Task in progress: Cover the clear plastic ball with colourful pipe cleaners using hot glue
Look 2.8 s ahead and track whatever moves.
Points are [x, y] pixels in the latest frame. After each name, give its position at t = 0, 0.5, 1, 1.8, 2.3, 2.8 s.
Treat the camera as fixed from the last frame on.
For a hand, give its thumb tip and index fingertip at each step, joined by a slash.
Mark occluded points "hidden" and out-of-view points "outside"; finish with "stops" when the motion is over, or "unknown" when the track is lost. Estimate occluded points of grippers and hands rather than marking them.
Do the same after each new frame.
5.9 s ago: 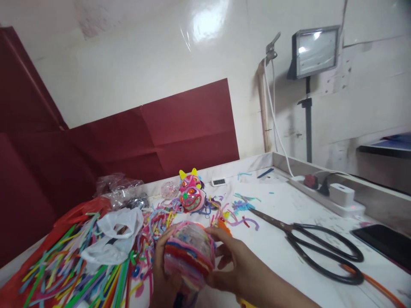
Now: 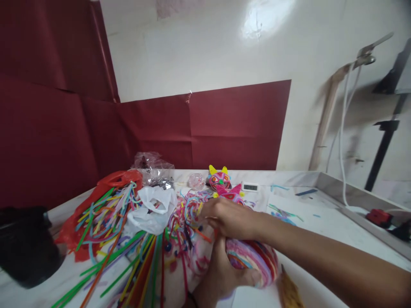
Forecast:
plastic ball wrapped in colourful pipe cleaners: [252, 259] [248, 272] [257, 277] [243, 242] [228, 230] [220, 225]
left hand: [261, 280]/[234, 229] [246, 240]/[248, 234] [275, 284]/[245, 228] [250, 257]/[232, 219] [228, 227]/[216, 212] unknown
right hand: [209, 221]/[206, 228] [172, 235]/[169, 227] [171, 223]/[168, 215] [193, 192]/[191, 186] [238, 221]/[233, 210] [235, 218]/[228, 203]

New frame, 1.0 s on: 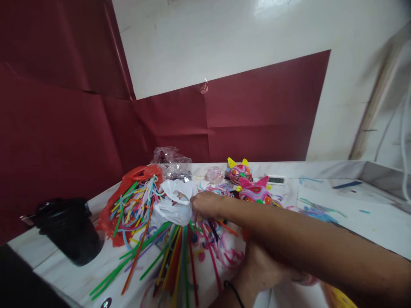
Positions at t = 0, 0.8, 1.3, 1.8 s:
plastic ball wrapped in colourful pipe cleaners: [299, 272] [278, 235] [259, 222] [252, 216]
left hand: [325, 282]/[279, 220] [288, 251]/[263, 210] [260, 218]/[242, 203] unknown
right hand: [194, 214]/[190, 206] [217, 183]/[214, 177] [273, 212]/[263, 202] [271, 209]/[257, 194]

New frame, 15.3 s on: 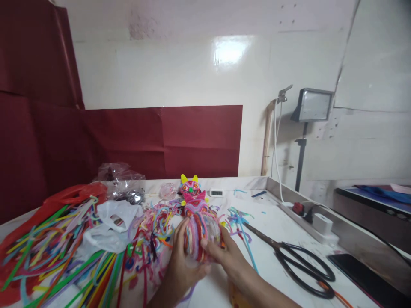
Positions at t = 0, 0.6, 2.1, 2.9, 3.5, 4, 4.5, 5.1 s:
plastic ball wrapped in colourful pipe cleaners: [202, 237] [198, 235] [191, 237] [203, 252] [203, 251] [205, 251] [207, 255] [208, 258]
long light blue pipe cleaner: [247, 244] [247, 244] [248, 268] [246, 217] [247, 215] [251, 220] [254, 225] [259, 226]
right hand: [204, 237]/[207, 222] [211, 251]/[207, 237] [243, 255]/[249, 264] [218, 226]/[209, 229] [211, 231]/[212, 233] [213, 239]/[206, 236] [213, 244]/[209, 242] [228, 231]/[209, 233]

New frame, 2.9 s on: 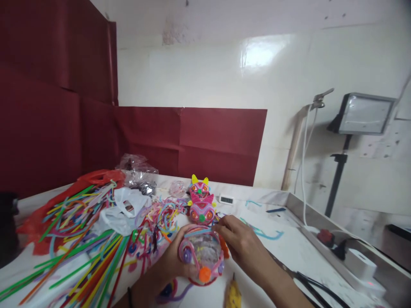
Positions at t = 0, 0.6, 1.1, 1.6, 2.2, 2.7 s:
plastic ball wrapped in colourful pipe cleaners: [201, 255] [202, 254] [204, 255] [205, 259] [206, 262] [203, 260]
long light blue pipe cleaner: [254, 229] [256, 228] [261, 235] [264, 241] [268, 243] [301, 288]
left hand: [195, 275]/[198, 228] [201, 271]/[199, 227] [210, 274]/[197, 224] [209, 290]/[200, 234] [202, 272]/[203, 236] [199, 264]/[201, 233]
right hand: [221, 232]/[211, 233] [213, 235]/[214, 237] [214, 244]/[207, 239] [214, 250]/[210, 247] [231, 240]/[211, 237] [272, 268]/[254, 263]

